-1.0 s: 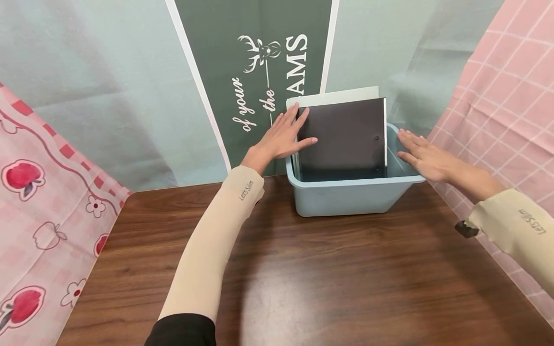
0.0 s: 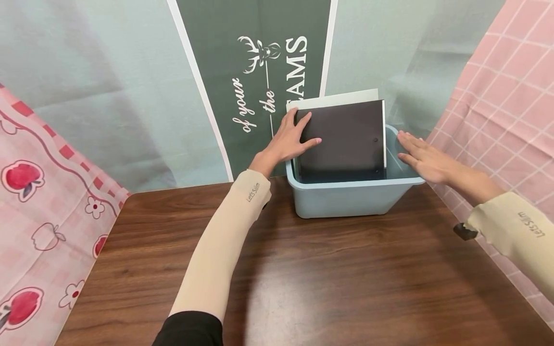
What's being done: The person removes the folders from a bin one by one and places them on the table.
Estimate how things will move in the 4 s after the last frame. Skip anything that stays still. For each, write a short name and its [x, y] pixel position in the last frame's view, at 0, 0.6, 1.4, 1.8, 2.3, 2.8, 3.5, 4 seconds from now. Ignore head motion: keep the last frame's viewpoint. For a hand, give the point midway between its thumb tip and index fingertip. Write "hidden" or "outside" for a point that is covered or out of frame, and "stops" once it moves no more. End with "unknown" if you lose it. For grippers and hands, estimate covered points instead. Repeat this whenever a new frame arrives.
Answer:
black folder: [341, 142] [341, 142] [350, 141] [349, 141] [351, 140] [345, 136] [331, 123] [319, 109]
left hand: [321, 124] [318, 126] [337, 131] [335, 137] [336, 136] [330, 131] [312, 114] [300, 103]

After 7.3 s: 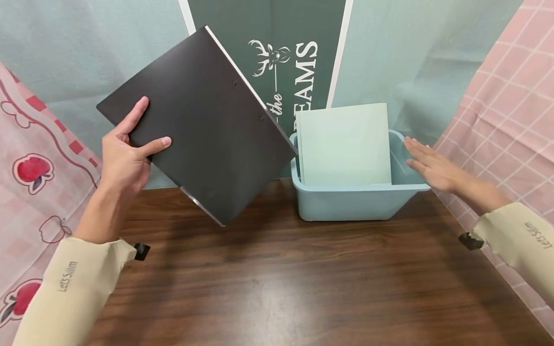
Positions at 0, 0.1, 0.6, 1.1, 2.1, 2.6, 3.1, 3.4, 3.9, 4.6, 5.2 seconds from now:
black folder: [197, 125] [193, 130] [177, 154] [173, 173] [174, 206] [172, 222] [168, 225] [163, 224] [160, 225] [149, 227] [149, 231]
left hand: [160, 117] [154, 119] [137, 136] [131, 150] [141, 175] [146, 187] [148, 194] [147, 195] [145, 198] [135, 198] [131, 205]

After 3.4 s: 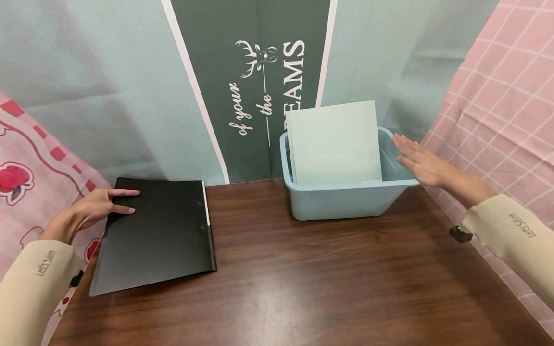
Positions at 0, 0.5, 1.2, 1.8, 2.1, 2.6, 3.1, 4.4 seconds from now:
black folder: [156, 233] [152, 231] [141, 233] [143, 242] [143, 243] [146, 245] [155, 244] [155, 244]
left hand: [137, 204] [135, 207] [124, 208] [120, 215] [118, 216] [122, 215] [133, 199] [172, 179]

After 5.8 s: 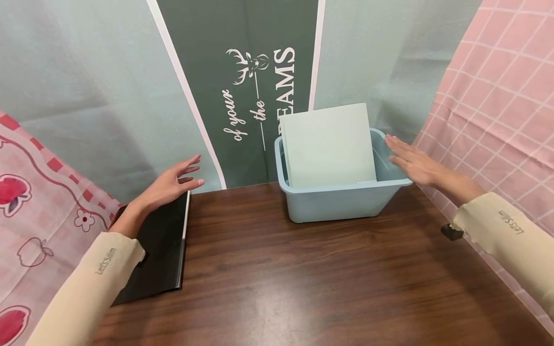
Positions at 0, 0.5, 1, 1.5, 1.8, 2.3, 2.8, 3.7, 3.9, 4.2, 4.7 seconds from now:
left hand: [203, 169] [218, 163] [230, 155] [238, 149] [246, 146] [258, 139] [270, 133] [286, 125] [289, 124] [292, 122] [304, 125]

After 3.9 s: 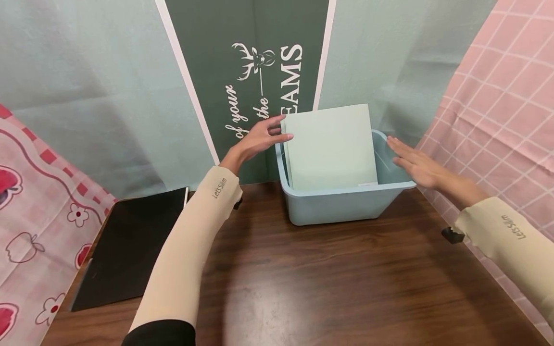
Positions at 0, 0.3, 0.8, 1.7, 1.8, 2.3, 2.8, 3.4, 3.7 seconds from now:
pale green folder: [329, 149] [330, 149] [332, 149] [338, 144] [340, 144] [344, 143] [337, 135] [323, 125] [316, 119]
left hand: [294, 123] [297, 121] [310, 125] [326, 140] [326, 142] [325, 141] [318, 132] [302, 122] [296, 119]

